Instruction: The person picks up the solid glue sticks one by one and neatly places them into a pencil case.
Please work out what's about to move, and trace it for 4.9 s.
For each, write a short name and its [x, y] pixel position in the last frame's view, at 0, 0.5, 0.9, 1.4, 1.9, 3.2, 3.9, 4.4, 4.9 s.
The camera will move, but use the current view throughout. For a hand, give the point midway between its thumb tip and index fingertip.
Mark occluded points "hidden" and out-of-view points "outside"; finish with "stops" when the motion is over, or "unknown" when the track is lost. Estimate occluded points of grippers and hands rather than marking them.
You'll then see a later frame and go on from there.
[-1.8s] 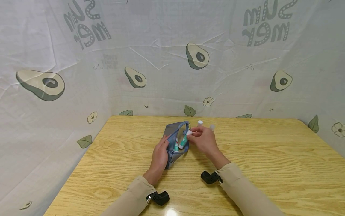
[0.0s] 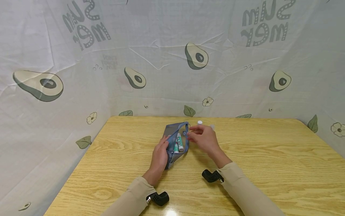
right hand: [192, 131] [194, 126] [195, 123] [196, 120] [197, 118] [212, 110] [227, 106] [227, 107] [223, 110]

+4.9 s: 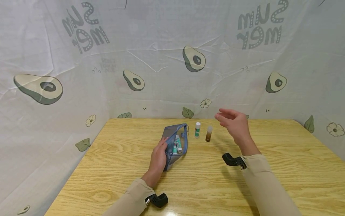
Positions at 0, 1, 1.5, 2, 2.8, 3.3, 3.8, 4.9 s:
brown glue stick with translucent cap: [209, 134] [209, 134] [208, 134] [209, 134] [209, 132] [209, 134] [209, 132] [211, 123]
right hand: [220, 112] [212, 126] [211, 127] [211, 128] [212, 126] [211, 128] [211, 128] [215, 115]

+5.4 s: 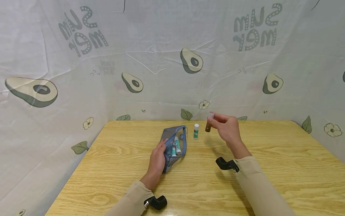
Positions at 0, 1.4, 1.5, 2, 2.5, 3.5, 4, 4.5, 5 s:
brown glue stick with translucent cap: [209, 124] [207, 123] [208, 123] [207, 123] [204, 124] [201, 126] [196, 130] [191, 134] [187, 137]
right hand: [213, 115] [211, 116] [211, 116] [210, 116] [207, 117] [205, 118] [199, 123] [194, 128] [190, 131]

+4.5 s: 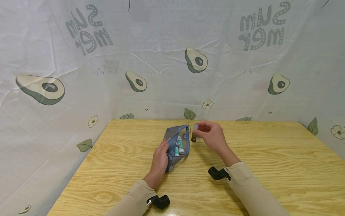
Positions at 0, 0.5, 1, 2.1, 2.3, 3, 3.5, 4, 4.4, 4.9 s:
brown glue stick with translucent cap: [195, 134] [190, 137] [188, 138] [186, 140] [185, 140] [182, 143] [182, 145] stops
right hand: [198, 128] [194, 131] [192, 133] [190, 135] [189, 135] [187, 138] [188, 141] [189, 140] [190, 137] [189, 137]

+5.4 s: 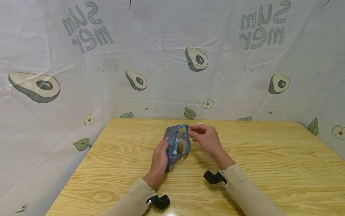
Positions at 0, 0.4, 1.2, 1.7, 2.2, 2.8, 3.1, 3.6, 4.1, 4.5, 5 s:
right hand: [193, 130] [197, 123] [201, 116] [203, 115] [205, 114] [206, 116] [206, 117] [206, 120] [205, 125] [204, 127] [203, 128]

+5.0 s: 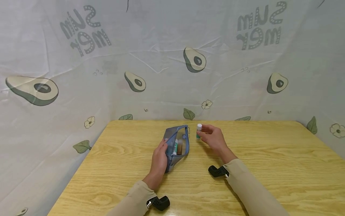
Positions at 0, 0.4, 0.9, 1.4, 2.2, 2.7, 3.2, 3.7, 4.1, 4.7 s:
green and white glue stick: [199, 132] [199, 132] [198, 133] [199, 131] [199, 127] [199, 125] [199, 125] [197, 126] [196, 125] [192, 128]
right hand: [202, 128] [201, 129] [201, 129] [202, 126] [202, 121] [202, 119] [202, 119] [202, 120] [203, 119] [201, 122]

